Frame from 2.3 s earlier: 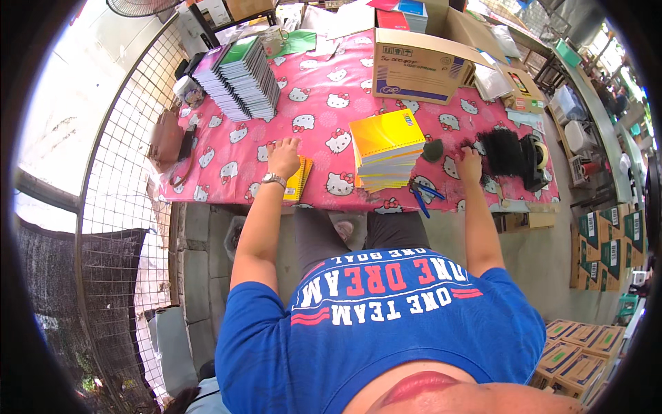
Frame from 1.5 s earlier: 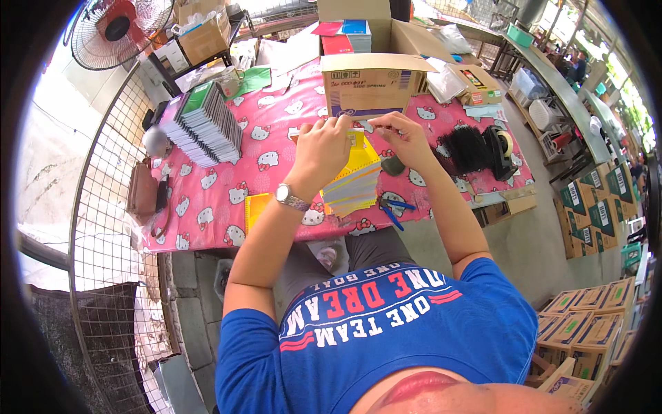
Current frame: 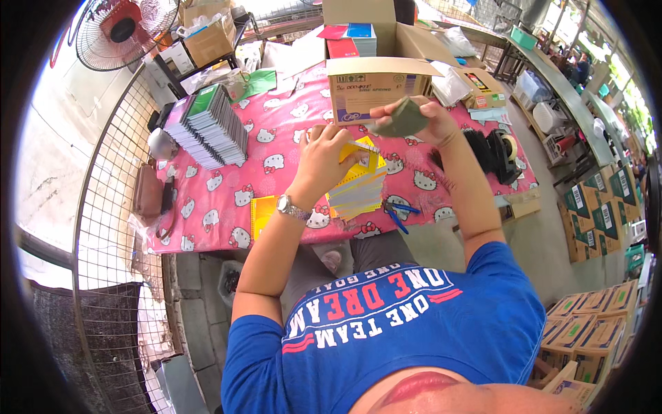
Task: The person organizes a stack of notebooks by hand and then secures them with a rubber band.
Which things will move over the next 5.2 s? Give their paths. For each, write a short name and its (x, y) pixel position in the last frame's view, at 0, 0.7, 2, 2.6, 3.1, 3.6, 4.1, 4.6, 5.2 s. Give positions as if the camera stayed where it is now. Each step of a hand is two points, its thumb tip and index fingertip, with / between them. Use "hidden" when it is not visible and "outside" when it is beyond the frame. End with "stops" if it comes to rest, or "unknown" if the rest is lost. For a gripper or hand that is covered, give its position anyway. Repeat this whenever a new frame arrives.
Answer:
dark green stone: (403, 120) (375, 129) (398, 174) stops
blue-handled pliers: (397, 212) (397, 212) (408, 201) (349, 187) (396, 207) (403, 208) stops
yellow notebook: (354, 158) (360, 151) (360, 138) (351, 124) (263, 212) stops
yellow notebook: hidden hidden (346, 165) (346, 165) (346, 165) (358, 158) (356, 150) (359, 155) (353, 151)
black spiral coil: (398, 160) (371, 141) (360, 123) (353, 122) (250, 214) (250, 214) hidden hidden hidden
left hand: (360, 152)/(349, 138) (370, 152)/(357, 131) (342, 136)/(338, 133) (329, 149)/(329, 137) (251, 224)/(246, 223) (365, 169)/(362, 157) (352, 143)/(351, 132) (362, 146)/(359, 137) (378, 148)/(378, 135)
right hand: (419, 112)/(387, 108) (382, 132)/(373, 133) (399, 207)/(407, 189) (358, 164)/(345, 161) (397, 201)/(402, 190) (443, 152)/(443, 148) (384, 136)/(375, 126) (384, 141)/(384, 120) (392, 139)/(384, 117)

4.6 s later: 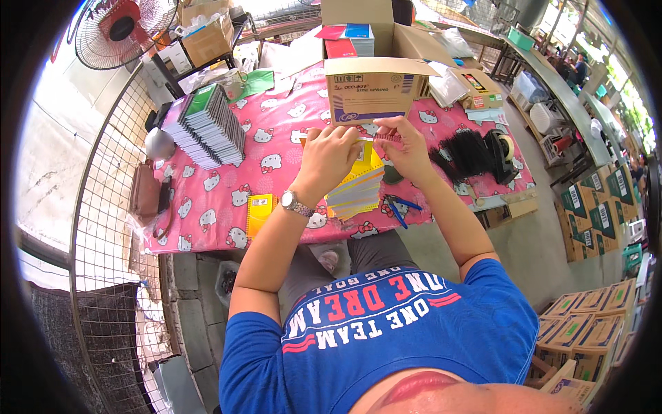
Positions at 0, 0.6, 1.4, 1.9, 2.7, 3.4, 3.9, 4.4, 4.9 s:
dark green stone: (392, 174) (392, 174) (382, 138) (383, 121) (393, 170) stops
blue-handled pliers: (398, 207) (398, 207) (398, 207) (398, 207) (398, 207) (346, 163) (377, 157) (391, 207) (391, 207)
yellow notebook: (354, 155) (348, 151) (360, 156) (355, 155) (354, 143) (358, 138) (318, 126) (270, 222) (262, 213)
yellow notebook: hidden hidden hidden hidden (331, 177) (331, 177) (331, 177) (331, 177) (352, 159)
black spiral coil: (387, 139) (387, 135) (392, 155) (362, 141) (355, 126) (356, 125) hidden hidden hidden
left hand: (357, 147)/(353, 138) (373, 148)/(373, 136) (365, 155)/(352, 140) (341, 148)/(332, 134) (337, 136)/(333, 131) (330, 143)/(328, 136) (296, 141)/(296, 132) (274, 199)/(271, 188) (361, 179)/(360, 167)
right hand: (379, 141)/(379, 121) (386, 139)/(379, 118) (401, 133)/(374, 130) (375, 139)/(356, 132) (389, 177)/(394, 160) (348, 174)/(350, 143) (371, 168)/(370, 147) (410, 173)/(415, 161) (439, 160)/(440, 153)

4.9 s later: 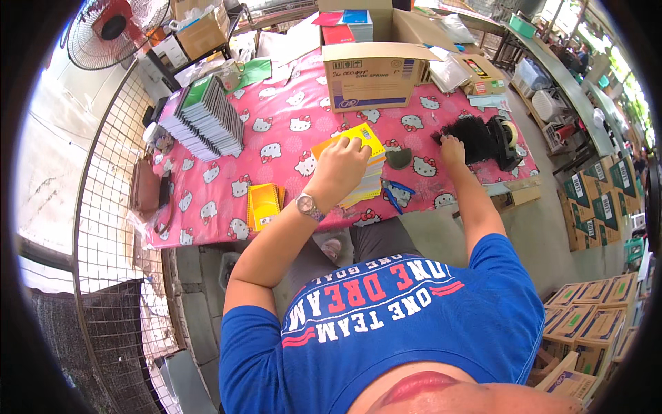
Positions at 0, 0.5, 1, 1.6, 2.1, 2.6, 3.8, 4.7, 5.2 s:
dark green stone: (398, 158) (398, 158) (398, 158) (398, 158) (398, 158) (397, 159) (370, 112) (397, 155) (397, 155)
blue-handled pliers: (394, 194) (394, 194) (394, 194) (394, 194) (394, 194) (394, 194) (394, 194) (398, 194) (351, 152)
yellow notebook: (356, 145) (362, 133) (359, 140) (360, 140) (351, 139) (356, 139) (366, 141) (356, 130) (363, 128)
black spiral coil: hidden (436, 117) (399, 127) (400, 130) (395, 125) (403, 143) (370, 125) (361, 113) (363, 115)
left hand: (366, 166)/(365, 153) (361, 127)/(359, 117) (367, 134)/(363, 126) (369, 136)/(365, 129) (378, 137)/(376, 124) (373, 139)/(369, 133) (352, 133)/(345, 120) (336, 124)/(333, 123) (335, 131)/(337, 123)
right hand: (445, 147)/(446, 141) (428, 126)/(425, 117) (388, 130)/(382, 122) (394, 131)/(383, 124) (393, 132)/(384, 112) (391, 159)/(401, 143) (381, 113)/(358, 112) (397, 199)/(404, 180) (357, 163)/(358, 131)

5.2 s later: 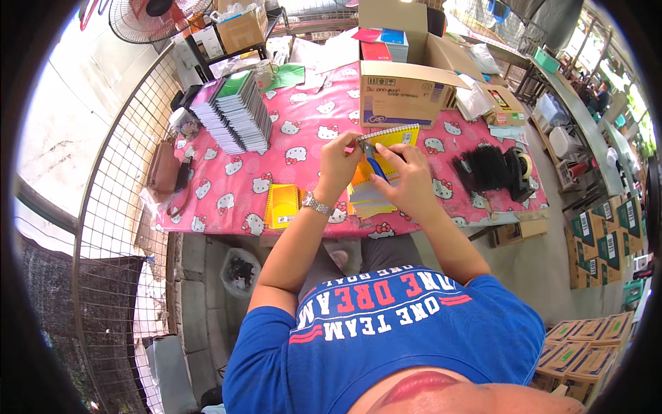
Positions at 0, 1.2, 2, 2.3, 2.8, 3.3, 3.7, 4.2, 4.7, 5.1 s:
dark green stone: (415, 172) (415, 172) (415, 172) (415, 172) (415, 172) (402, 170) (421, 134) (404, 132) (394, 122) (414, 176)
blue-handled pliers: (374, 164) (416, 207) stops
yellow notebook: (391, 142) (284, 202) stops
yellow notebook: (364, 174) (378, 159) (380, 153) (380, 154) (377, 155) (370, 157) (392, 160) (387, 156) (386, 154) (388, 144)
black spiral coil: (390, 130) (267, 206) hidden hidden hidden hidden hidden hidden hidden hidden
black spiral coil: hidden hidden (416, 147) (413, 148) (414, 150) (406, 160) (424, 158) (402, 149) (387, 142) (386, 131)
left hand: (360, 143)/(362, 136) (390, 176)/(389, 167) (383, 148)/(382, 140) (386, 149)/(383, 143) (395, 156)/(398, 145) (388, 158)/(385, 150) (395, 158)/(386, 143) (370, 148)/(365, 133) (372, 145)/(368, 131) (365, 135)/(364, 129)
right hand: (378, 175)/(383, 145) (448, 167)/(448, 159) (411, 146)/(404, 137) (411, 146)/(404, 141) (415, 146)/(409, 136) (401, 168)/(410, 162) (437, 143)/(411, 131) (429, 130)/(397, 120) (413, 127)/(387, 120) (410, 188)/(416, 169)

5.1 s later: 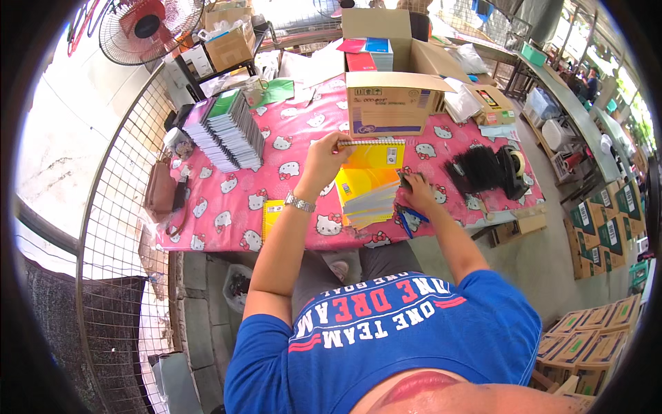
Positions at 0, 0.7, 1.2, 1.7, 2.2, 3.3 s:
blue-handled pliers: (409, 218) (359, 173) (415, 174) (406, 220) stops
yellow notebook: (372, 155) (379, 151) (289, 157) (283, 225) hidden (267, 213)
left hand: (352, 148)/(350, 142) (348, 156)/(349, 150) (285, 164)/(281, 155) (287, 200)/(283, 183) (374, 154)/(364, 165) (354, 161)/(355, 153)
right hand: (402, 195)/(407, 176) (365, 187)/(370, 154) (405, 185)/(407, 163) (443, 180)/(449, 174) (413, 176)/(415, 159) (387, 190)/(386, 180)

